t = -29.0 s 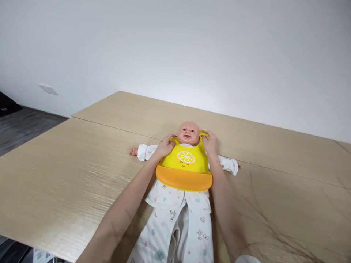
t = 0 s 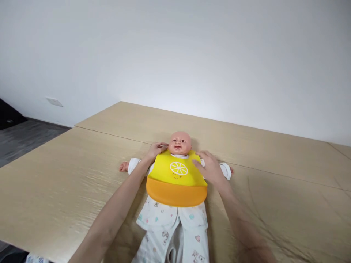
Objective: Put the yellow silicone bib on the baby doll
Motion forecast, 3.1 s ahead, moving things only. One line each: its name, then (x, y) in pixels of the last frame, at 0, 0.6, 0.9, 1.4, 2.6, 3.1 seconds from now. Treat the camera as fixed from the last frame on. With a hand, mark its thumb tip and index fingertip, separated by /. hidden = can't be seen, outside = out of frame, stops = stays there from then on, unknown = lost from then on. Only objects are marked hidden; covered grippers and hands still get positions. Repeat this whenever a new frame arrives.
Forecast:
left hand: (169, 149)/(168, 147) (167, 154)/(169, 147) (171, 153)/(174, 144) (160, 163)/(162, 150) (140, 166)/(148, 159) (142, 165)/(149, 160)
right hand: (194, 163)/(194, 157) (185, 207)/(182, 197) (184, 206)/(180, 196) (211, 180)/(207, 172) (191, 249)/(188, 245) unknown

